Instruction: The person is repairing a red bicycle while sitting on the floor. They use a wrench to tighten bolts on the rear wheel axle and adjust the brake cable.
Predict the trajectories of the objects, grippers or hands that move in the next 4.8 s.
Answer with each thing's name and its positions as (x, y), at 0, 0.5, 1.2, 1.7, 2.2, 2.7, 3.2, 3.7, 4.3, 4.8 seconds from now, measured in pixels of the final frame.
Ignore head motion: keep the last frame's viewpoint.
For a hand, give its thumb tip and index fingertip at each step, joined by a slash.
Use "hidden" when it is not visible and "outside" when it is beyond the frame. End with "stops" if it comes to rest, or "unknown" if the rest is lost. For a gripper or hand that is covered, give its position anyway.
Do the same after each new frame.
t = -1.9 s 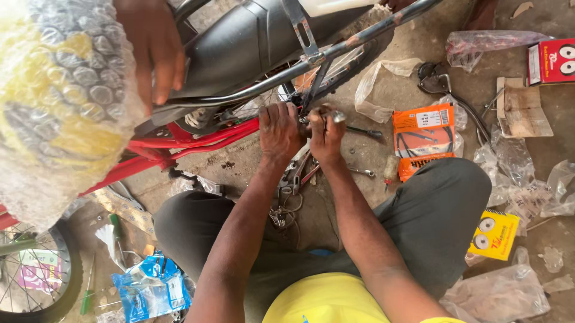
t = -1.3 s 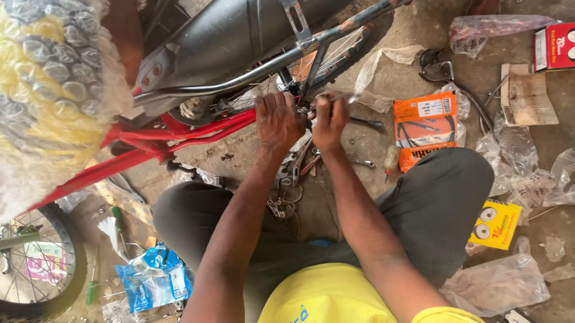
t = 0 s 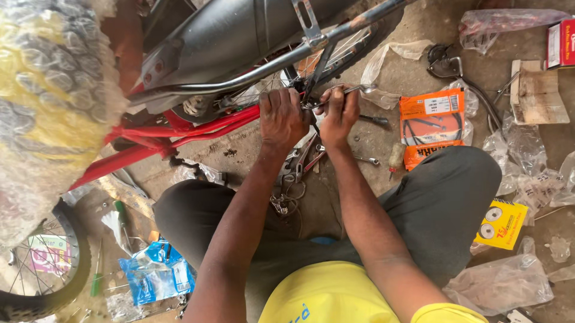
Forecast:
silver ring wrench: (341, 95) (342, 99) (331, 100) (339, 99) (341, 101) (343, 94) (329, 102) (341, 98) (349, 95) (341, 97)
right hand: (342, 90)/(335, 94) (343, 93)/(332, 97) (345, 90)/(334, 93) (362, 95)/(349, 98) (362, 85)/(348, 90) (360, 84)/(345, 89) (336, 95)/(328, 96) (351, 92)/(338, 95) (359, 96)/(346, 98) (350, 91)/(339, 94)

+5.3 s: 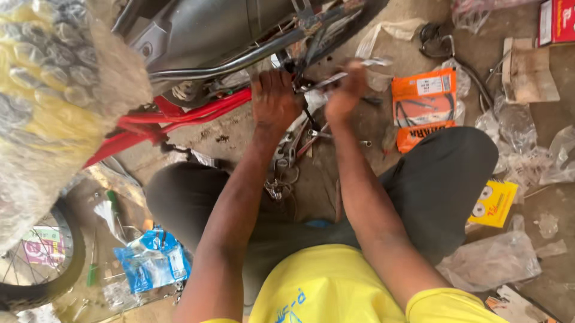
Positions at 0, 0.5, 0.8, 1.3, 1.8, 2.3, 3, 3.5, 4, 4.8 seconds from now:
silver ring wrench: (343, 74) (335, 77) (331, 95) (347, 74) (322, 82) (304, 94) (310, 86) (320, 81) (329, 78) (332, 83)
red bicycle: (204, 86) (204, 94) (202, 84) (200, 88) (199, 86) (197, 91) (191, 86) (195, 77) (203, 78) (209, 86)
left hand: (296, 98)/(286, 81) (290, 92)/(284, 83) (296, 95)/(279, 77) (290, 92)/(278, 75) (286, 90)/(279, 77) (290, 89)/(278, 81) (283, 98)/(278, 83) (205, 128)/(202, 119) (169, 112)/(171, 97) (174, 114)/(175, 100)
right hand: (354, 81)/(347, 78) (341, 69)/(329, 75) (352, 82)/(344, 84) (358, 66)/(344, 70) (318, 76)/(312, 76) (298, 90)/(300, 90) (303, 91)/(307, 77) (299, 90)/(304, 79) (297, 89)/(303, 80) (335, 80)/(332, 84)

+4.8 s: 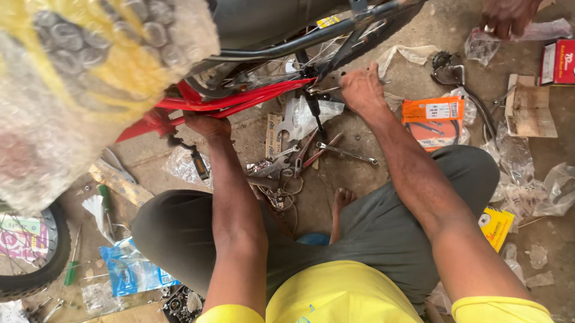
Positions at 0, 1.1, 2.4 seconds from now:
silver ring wrench: (349, 86) (348, 140) hidden
right hand: (350, 84)/(345, 88) (253, 182)/(258, 173) (308, 145)/(323, 143)

